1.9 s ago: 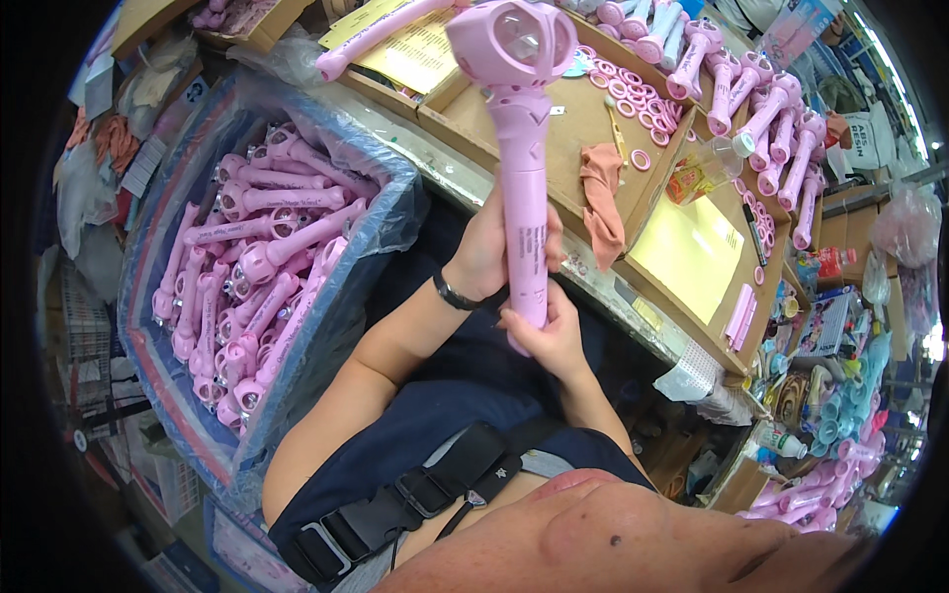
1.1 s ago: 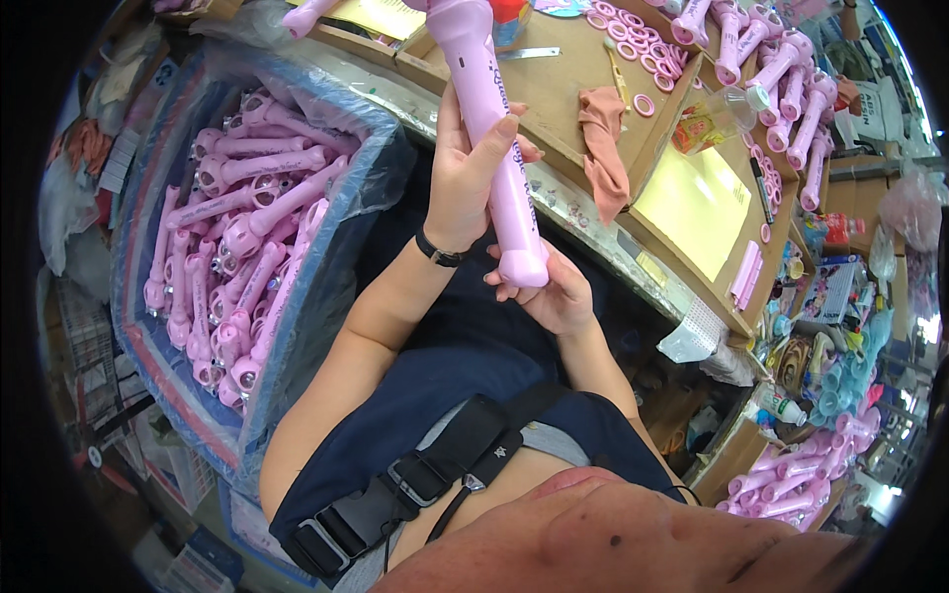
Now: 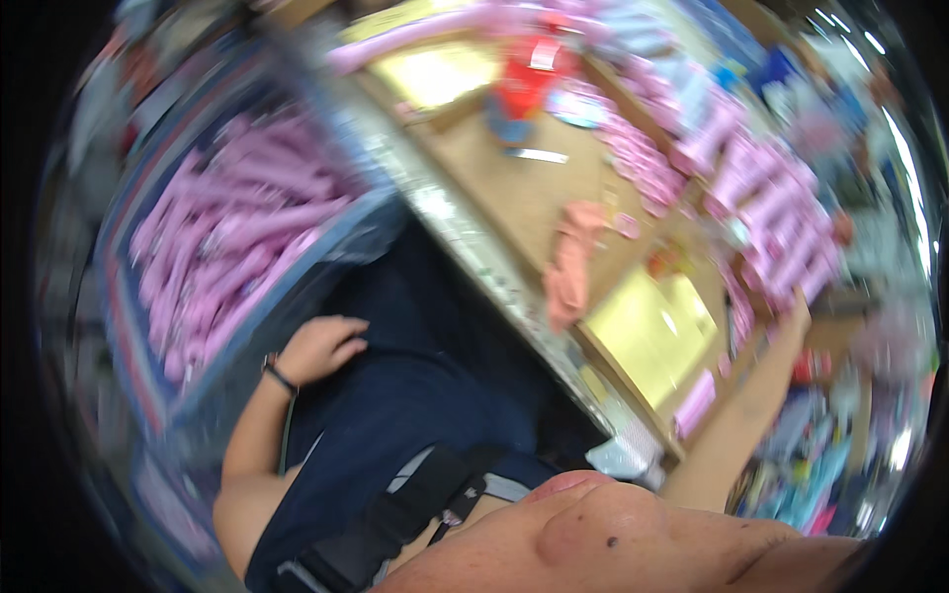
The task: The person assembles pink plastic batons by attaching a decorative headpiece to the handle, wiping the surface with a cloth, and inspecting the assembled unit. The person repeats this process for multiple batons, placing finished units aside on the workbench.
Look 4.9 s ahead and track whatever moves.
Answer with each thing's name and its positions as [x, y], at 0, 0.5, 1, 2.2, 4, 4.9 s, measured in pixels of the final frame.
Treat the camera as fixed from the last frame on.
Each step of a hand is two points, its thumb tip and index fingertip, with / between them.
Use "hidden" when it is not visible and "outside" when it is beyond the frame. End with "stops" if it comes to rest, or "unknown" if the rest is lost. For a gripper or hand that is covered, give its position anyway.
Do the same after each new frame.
pink toy baton with crown head: [274, 225] [295, 221] [273, 220] [514, 305] [565, 278] [364, 232]
salmon wiping cloth: [572, 259] [572, 259] [572, 259] [536, 254] [433, 357] [469, 363]
left hand: [363, 348]/[364, 328] [246, 234]/[261, 237] [252, 208]/[262, 206] [468, 388]/[485, 308] [388, 295]/[419, 267] [367, 219]/[385, 188]
right hand: [796, 283]/[787, 283] [792, 293]/[795, 300] [606, 309]/[612, 274] [593, 267]/[621, 256] [438, 330]/[451, 306] [501, 338]/[478, 333]

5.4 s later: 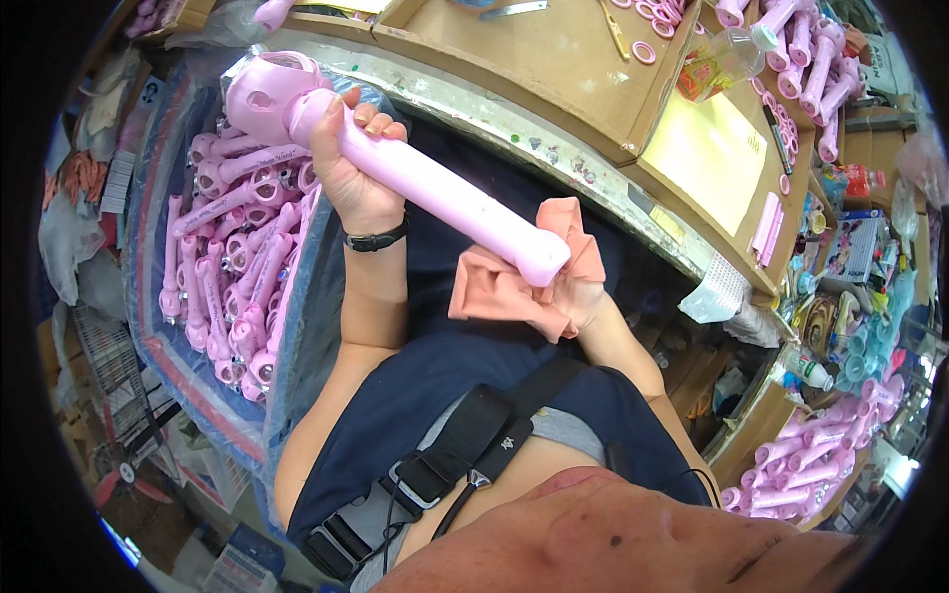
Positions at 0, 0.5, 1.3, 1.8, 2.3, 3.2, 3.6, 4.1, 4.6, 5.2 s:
pink toy baton with crown head: [389, 163] [381, 164] [404, 157] [410, 158] [454, 165] [519, 211] [530, 209] [537, 194] [551, 151] [548, 167]
salmon wiping cloth: [522, 282] [532, 264] [535, 284] [558, 237] [579, 189] [548, 71] [552, 88] [623, 215] [626, 150] [631, 132]
left hand: [331, 107]/[351, 94] [310, 150]/[339, 85] [297, 122]/[394, 58] [319, 94]/[418, 51] [459, 121]/[475, 94] [546, 223]/[532, 123] [565, 248]/[545, 120] [556, 228]/[520, 118] [528, 216]/[509, 130] [538, 220]/[530, 134]
right hand: [565, 225]/[511, 228] [555, 226]/[541, 199] [560, 220]/[520, 254] [612, 206]/[568, 205] [599, 234]/[636, 146] [672, 109]/[583, 53] [679, 152]/[584, 74] [636, 127]/[596, 86] [545, 146]/[638, 104] [608, 133]/[649, 99]

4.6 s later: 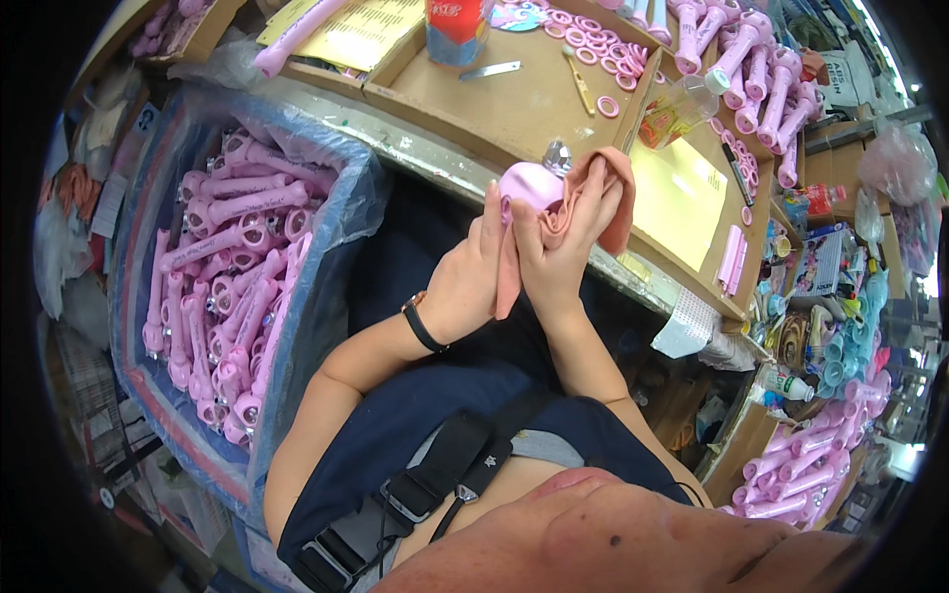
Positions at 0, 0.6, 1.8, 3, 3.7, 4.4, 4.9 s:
pink toy baton with crown head: [523, 205] [521, 219] [497, 264] [431, 238] [459, 245] [460, 248] [464, 257]
salmon wiping cloth: [590, 200] [596, 183] [562, 293] [578, 149] [570, 127] stops
blade with yellow taped handle: [630, 262] [630, 262] [630, 262] [630, 262] [630, 262] [630, 262] [614, 278]
left hand: [504, 265]/[486, 186] [513, 269]/[504, 190] [508, 298]/[511, 200] [405, 185]/[467, 181] [436, 193]/[503, 205] [440, 199]/[501, 215] [468, 196]/[533, 238]
right hand: [518, 200]/[601, 158] [574, 186]/[611, 152] [628, 235]/[578, 166] [583, 118]/[612, 99] [502, 191]/[546, 135] [492, 226]/[563, 143] [633, 290]/[640, 277]

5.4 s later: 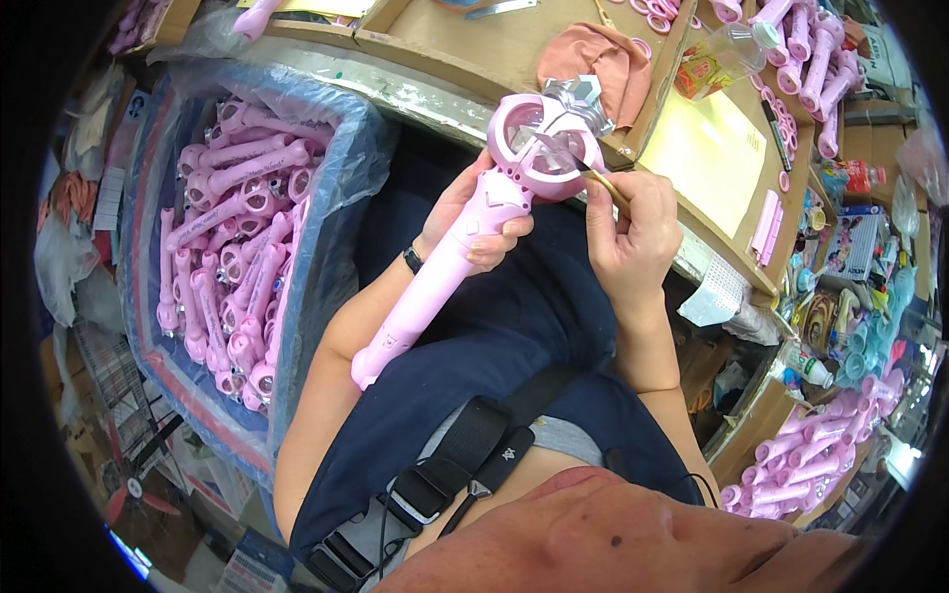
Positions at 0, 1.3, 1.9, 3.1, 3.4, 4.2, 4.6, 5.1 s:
pink toy baton with crown head: [477, 222] [496, 219] [469, 204] [414, 142] [400, 138] [380, 191] [384, 184] [384, 183]
blade with yellow taped handle: [590, 172] [657, 147] [651, 154] [638, 208] [633, 201] [648, 210] stops
left hand: [480, 151]/[546, 184] [542, 221]/[524, 133] [441, 144]/[528, 163] [355, 90]/[437, 62] [331, 108]/[397, 75] [315, 208]/[386, 121] [327, 193]/[388, 122] [329, 189]/[378, 124]
right hand: [594, 188]/[606, 187] [566, 172]/[633, 134] [575, 176]/[630, 132] [646, 212]/[642, 194] [638, 219]/[646, 203] [663, 168]/[666, 191] [689, 173]/[696, 197] [577, 23]/[587, 32]

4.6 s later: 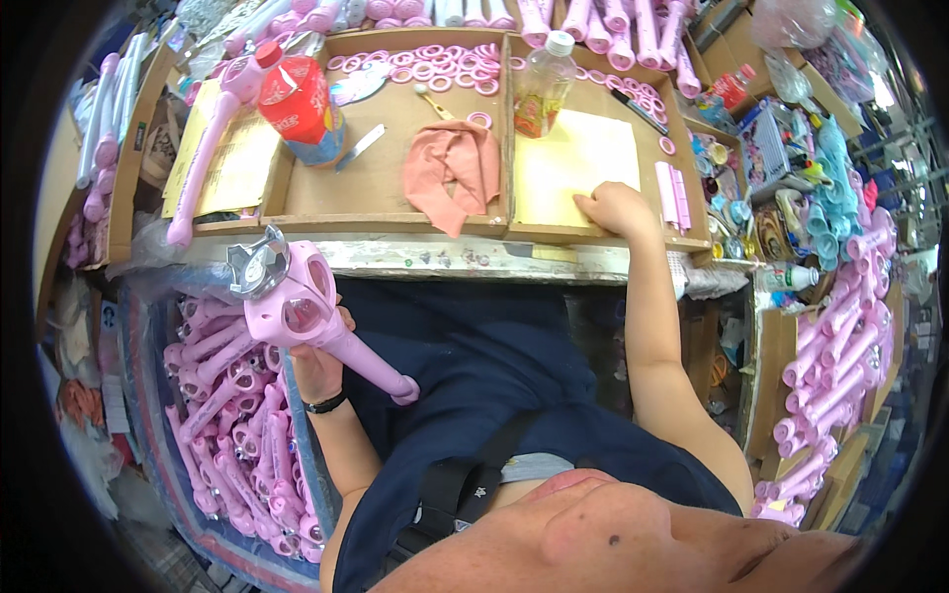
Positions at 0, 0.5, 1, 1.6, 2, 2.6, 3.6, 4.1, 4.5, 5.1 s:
pink toy baton with crown head: [329, 335] [329, 335] [330, 308] [357, 308] [354, 309] [360, 309] [363, 316] [363, 307] [376, 311] [324, 292]
small thin screwdriver: hidden hidden hidden [438, 270] [422, 265] [458, 269] [441, 279] [465, 268] [464, 269] [417, 313]
left hand: [289, 358]/[313, 285] [290, 355]/[307, 289] [283, 313]/[320, 262] [302, 269]/[353, 250] [321, 279]/[354, 264] [356, 294]/[346, 260] [320, 282]/[372, 272] [366, 282]/[360, 261] [409, 305]/[360, 259] [355, 300]/[319, 258]
right hand: [574, 197]/[593, 213] [416, 133]/[430, 133] [512, 180]/[507, 187] [451, 298]/[446, 274] [435, 284]/[430, 270] [453, 285]/[464, 285] [443, 302]/[445, 287] [456, 284]/[460, 268] [464, 274]/[470, 268] [429, 385]/[407, 333]

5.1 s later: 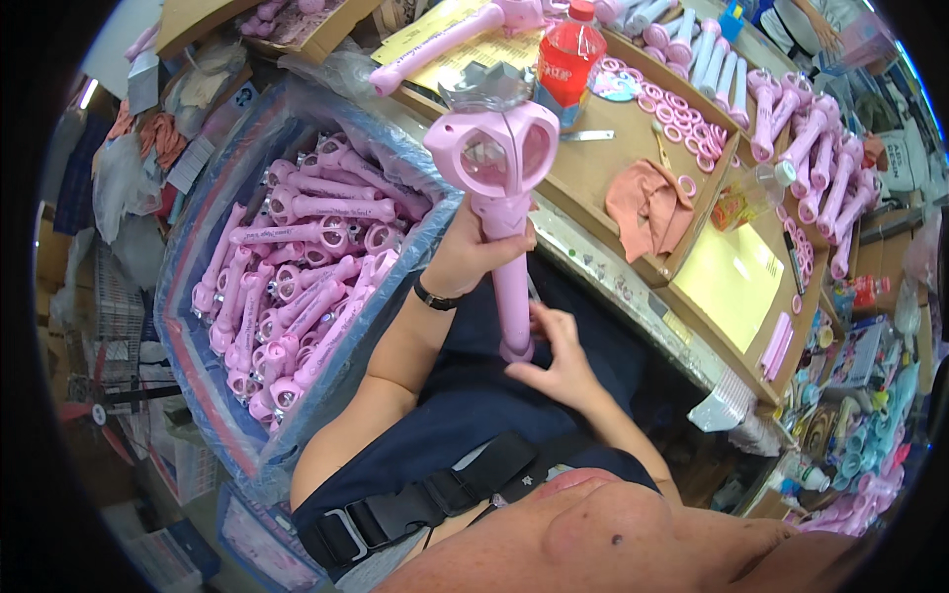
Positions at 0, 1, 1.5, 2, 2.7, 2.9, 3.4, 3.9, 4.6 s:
pink toy baton with crown head: [504, 222] [520, 227] [539, 254] [547, 248] [531, 238] [515, 243] [491, 269] [481, 267] [529, 237]
small thin screwdriver: [535, 295] [519, 322] [512, 335] [506, 336] [581, 292] [563, 291] [728, 291] stops
left hand: [527, 248]/[518, 194] [539, 245]/[539, 199] [496, 171]/[494, 139] [477, 184]/[491, 150] [492, 185]/[466, 152] [450, 208]/[489, 163] [423, 213]/[494, 197] [395, 227]/[457, 187] [423, 226]/[478, 189]
right hand: [515, 358]/[533, 305] [525, 362]/[545, 319] [537, 389]/[532, 351] [554, 387]/[541, 348] [567, 347]/[586, 309] [554, 352]/[574, 315] [739, 301]/[744, 297] [762, 264]/[775, 251] [771, 266]/[773, 250]

